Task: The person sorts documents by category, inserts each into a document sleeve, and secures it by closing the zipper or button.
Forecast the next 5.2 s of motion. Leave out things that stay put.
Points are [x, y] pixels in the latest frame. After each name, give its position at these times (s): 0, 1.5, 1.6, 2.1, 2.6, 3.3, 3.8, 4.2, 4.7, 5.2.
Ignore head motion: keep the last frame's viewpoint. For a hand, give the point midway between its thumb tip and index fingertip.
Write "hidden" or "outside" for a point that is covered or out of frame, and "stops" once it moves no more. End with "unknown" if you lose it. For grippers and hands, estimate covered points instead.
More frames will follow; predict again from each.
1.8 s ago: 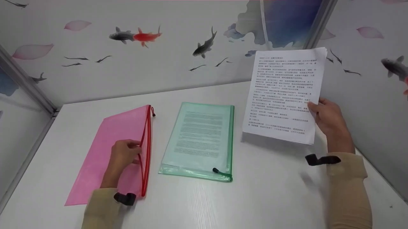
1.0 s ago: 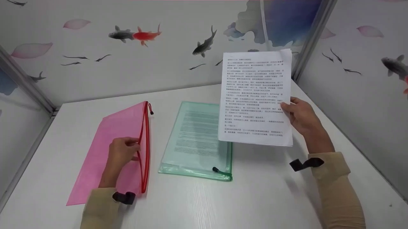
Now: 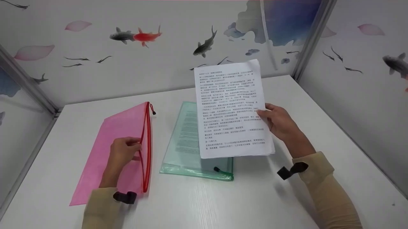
stack of printed white pages: [233, 108] [192, 126] [191, 127] [186, 137] [183, 135] [177, 133] [175, 134] [177, 134] [171, 137] [168, 140]
right hand: [257, 108] [217, 119] [216, 120] [210, 126] [205, 125] [199, 122] [198, 126] [201, 123] [194, 127] [191, 127]

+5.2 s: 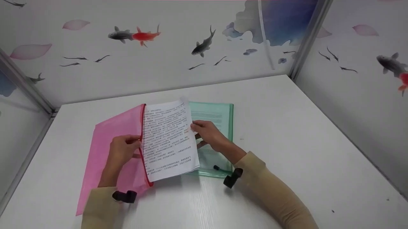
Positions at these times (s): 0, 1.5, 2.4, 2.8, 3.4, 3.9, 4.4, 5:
pink zipper document sleeve: [112, 153] [112, 153] [120, 150] stops
stack of printed white pages: [168, 139] [165, 137] [150, 140] [141, 143] [133, 146] [126, 148] stops
right hand: [191, 126] [189, 124] [178, 128] [169, 131] [161, 133] [155, 138] [153, 139] [158, 134]

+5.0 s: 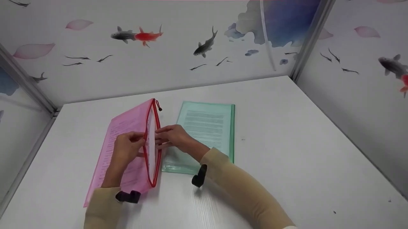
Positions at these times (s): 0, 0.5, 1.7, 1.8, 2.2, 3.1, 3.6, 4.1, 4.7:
left hand: [150, 136] [151, 136] [154, 139] [155, 140] [158, 144] [165, 135] [167, 120] [167, 115] [168, 121]
right hand: [159, 134] [165, 114] [157, 103] [158, 103] stops

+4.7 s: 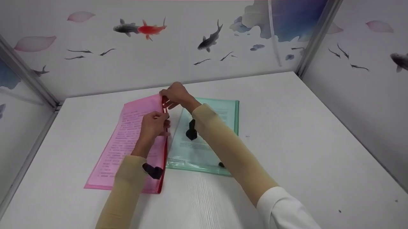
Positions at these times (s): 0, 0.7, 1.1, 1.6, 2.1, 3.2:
pink zipper document sleeve: [133, 143] [136, 140] [136, 139] [136, 138] [141, 137] hidden
stack of printed white pages: [133, 143] [136, 140] [136, 139] [136, 138] [141, 137] hidden
left hand: [172, 117] [169, 139] [167, 155] [167, 177] [169, 205] unknown
right hand: [165, 98] [167, 93] [166, 92] [168, 89] [171, 88] unknown

